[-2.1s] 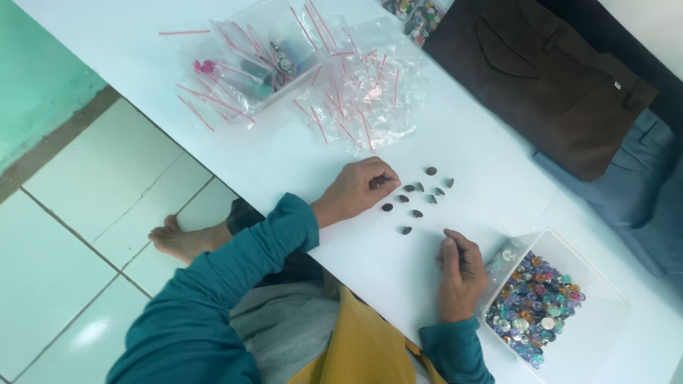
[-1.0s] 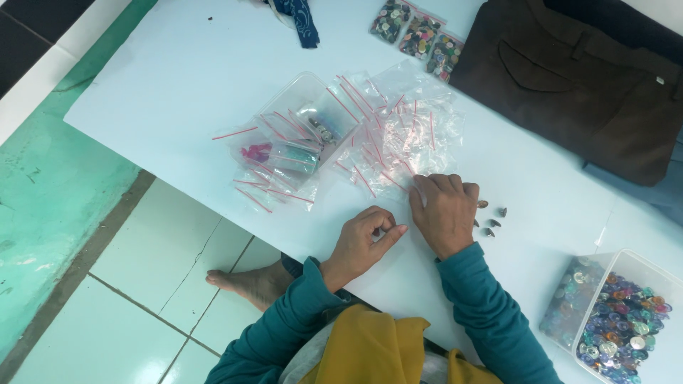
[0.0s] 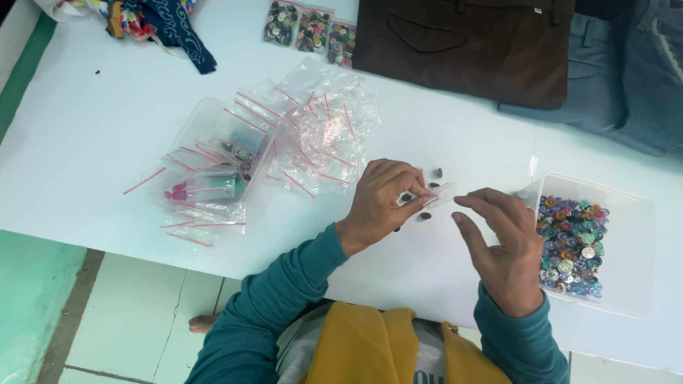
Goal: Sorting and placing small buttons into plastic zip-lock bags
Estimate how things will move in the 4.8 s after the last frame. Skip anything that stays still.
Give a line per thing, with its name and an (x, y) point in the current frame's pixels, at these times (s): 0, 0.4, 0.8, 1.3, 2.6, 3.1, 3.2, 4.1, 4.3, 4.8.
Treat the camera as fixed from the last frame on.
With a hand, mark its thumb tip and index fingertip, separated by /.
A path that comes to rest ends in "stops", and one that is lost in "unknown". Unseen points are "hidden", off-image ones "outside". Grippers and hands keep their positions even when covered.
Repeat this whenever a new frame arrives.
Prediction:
small clear zip-lock bag with red seal: (435, 196) (424, 196) (413, 208) (405, 188) (415, 209) (415, 210) (415, 210) (398, 185) (398, 185) (403, 192)
round dark metal button: (407, 210) (407, 210) (407, 210) (407, 210) (407, 210) (407, 210) (407, 210) (407, 210) (411, 211) (423, 215)
round dark metal button: (425, 215) (425, 215) (425, 215) (425, 215) (440, 223) hidden hidden hidden hidden hidden
left hand: (429, 195)/(424, 195) (431, 206)/(418, 198) (431, 235)/(438, 188) (419, 211)/(421, 170) (430, 242)/(439, 193) (428, 244)/(439, 195) (428, 243)/(439, 195) (416, 216)/(421, 166) (415, 213)/(418, 164) (419, 222)/(426, 174)
right hand: (460, 212)/(461, 200) (419, 207)/(423, 205) (417, 216)/(421, 220) (438, 222)/(441, 210) (444, 220)/(448, 216) (441, 223)/(444, 216) (441, 225)/(443, 218) (433, 213)/(433, 205) (410, 217)/(416, 205) (400, 229)/(404, 228)

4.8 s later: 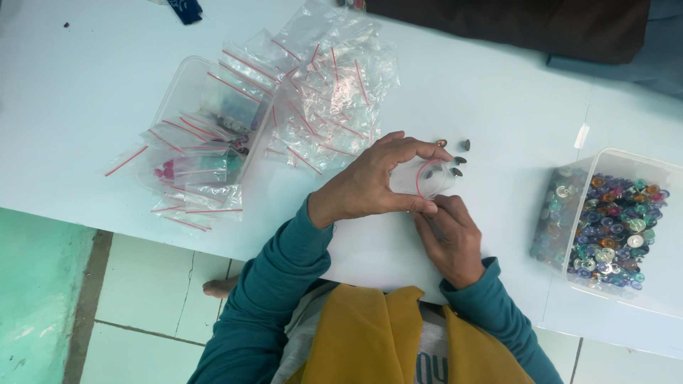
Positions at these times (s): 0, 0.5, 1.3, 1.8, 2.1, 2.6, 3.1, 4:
small clear zip-lock bag with red seal: (422, 178) (428, 195) (428, 198) (411, 177) (389, 156) (407, 176) (428, 206) (427, 205)
round dark metal button: (427, 174) (427, 174) (427, 174) (427, 174) (422, 176) (439, 192) (462, 214) hidden
round dark metal button: (442, 200) (456, 209) (454, 207) hidden hidden hidden hidden hidden
left hand: (439, 216)/(451, 157) (438, 228)/(454, 179) (440, 231)/(455, 183) (426, 219)/(440, 156) (410, 193)/(413, 129) (424, 215)/(436, 153) (438, 239)/(456, 194) (437, 238)/(455, 191)
right hand: (416, 213)/(420, 212) (468, 209)/(471, 202) (465, 212)/(465, 204) (468, 189)/(470, 175) (428, 180)/(427, 167) (411, 222)/(408, 215) (466, 225)/(470, 213) (471, 210)/(479, 197)

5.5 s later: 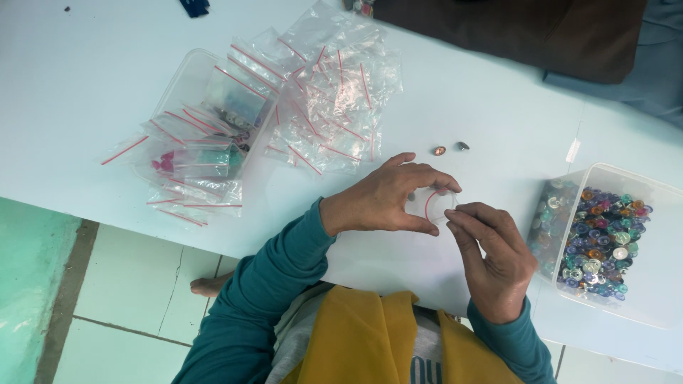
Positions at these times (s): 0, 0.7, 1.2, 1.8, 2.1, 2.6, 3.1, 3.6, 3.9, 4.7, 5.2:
small clear zip-lock bag with red seal: (430, 203) (430, 203) (414, 175) (420, 185) (423, 189) (433, 183) (438, 169) (444, 168) (472, 151) (462, 153) (467, 153)
round bronze-toned button: (439, 150) (439, 150) (443, 170) (449, 194) (448, 199) hidden hidden hidden hidden hidden hidden
round dark metal button: (462, 146) (462, 146) (457, 168) (451, 194) (450, 201) hidden hidden hidden hidden hidden hidden
left hand: (436, 234)/(452, 192) (438, 235)/(455, 190) (430, 212)/(442, 155) (433, 220)/(446, 167) (436, 224)/(451, 172) (438, 208)/(459, 166) (433, 157)/(452, 135) (437, 140)/(463, 137) (450, 176)/(456, 148) (448, 166)/(446, 166) (447, 163)/(444, 165)
right hand: (455, 223)/(453, 214) (469, 207)/(476, 197) (424, 163)/(426, 156) (453, 196)/(458, 183) (450, 201)/(454, 187) (489, 182)/(488, 171) (436, 185)/(448, 152) (440, 187)/(445, 184) (463, 167)/(462, 163) (456, 176)/(458, 169) (470, 166)/(463, 163)

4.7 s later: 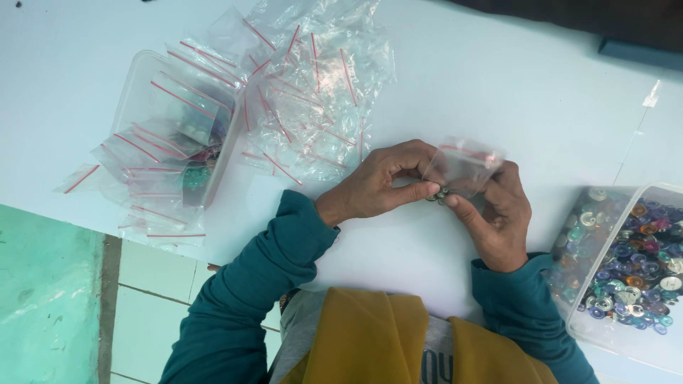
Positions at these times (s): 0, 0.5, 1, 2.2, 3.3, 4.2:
small clear zip-lock bag with red seal: (459, 171) (465, 171) (468, 170) (447, 170) (459, 180) (460, 194)
left hand: (437, 190)/(437, 187) (438, 184)/(436, 183) (441, 192)/(436, 186) (434, 203)/(436, 181) (446, 207)/(445, 190) (438, 198)/(441, 189)
right hand: (450, 197)/(454, 188) (468, 188)/(460, 181) (466, 187)/(459, 189) (435, 202)/(443, 188) (470, 189)/(457, 185) (439, 201)/(443, 197)

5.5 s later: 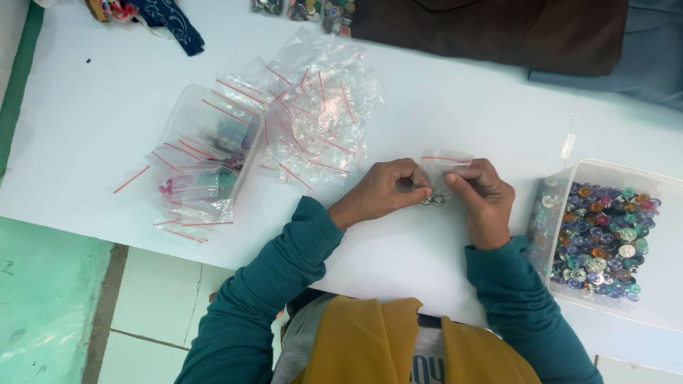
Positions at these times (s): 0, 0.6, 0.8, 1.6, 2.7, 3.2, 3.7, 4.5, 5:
left hand: (431, 195)/(424, 193) (432, 184)/(427, 187) (432, 184)/(427, 187) (428, 183)/(425, 175) (428, 184)/(424, 185) (433, 194)/(425, 191) (429, 176)/(419, 180) (435, 182)/(428, 185) (425, 170)/(426, 163)
right hand: (446, 174)/(449, 175) (442, 178)/(441, 181) (444, 177)/(441, 179) (428, 188)/(427, 186) (435, 183)/(437, 183) (454, 174)/(455, 175) (426, 193)/(432, 192) (456, 175)/(455, 175) (450, 181)/(450, 180)

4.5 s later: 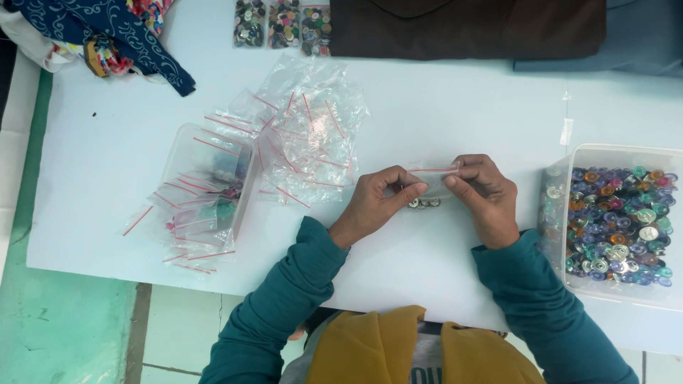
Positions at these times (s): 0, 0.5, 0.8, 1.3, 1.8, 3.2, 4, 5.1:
left hand: (424, 189)/(420, 193) (412, 179)/(413, 171) (419, 188)/(420, 179) (420, 191)/(422, 185) (409, 179)/(409, 174) (420, 195)/(419, 190) (417, 197)/(418, 189) (415, 193)/(409, 191)
right hand: (448, 179)/(447, 178) (441, 186)/(443, 184) (450, 186)/(447, 178) (449, 187)/(448, 184) (452, 182)/(451, 179) (453, 185)/(452, 182) (416, 205)/(418, 199) (427, 192)/(433, 195)

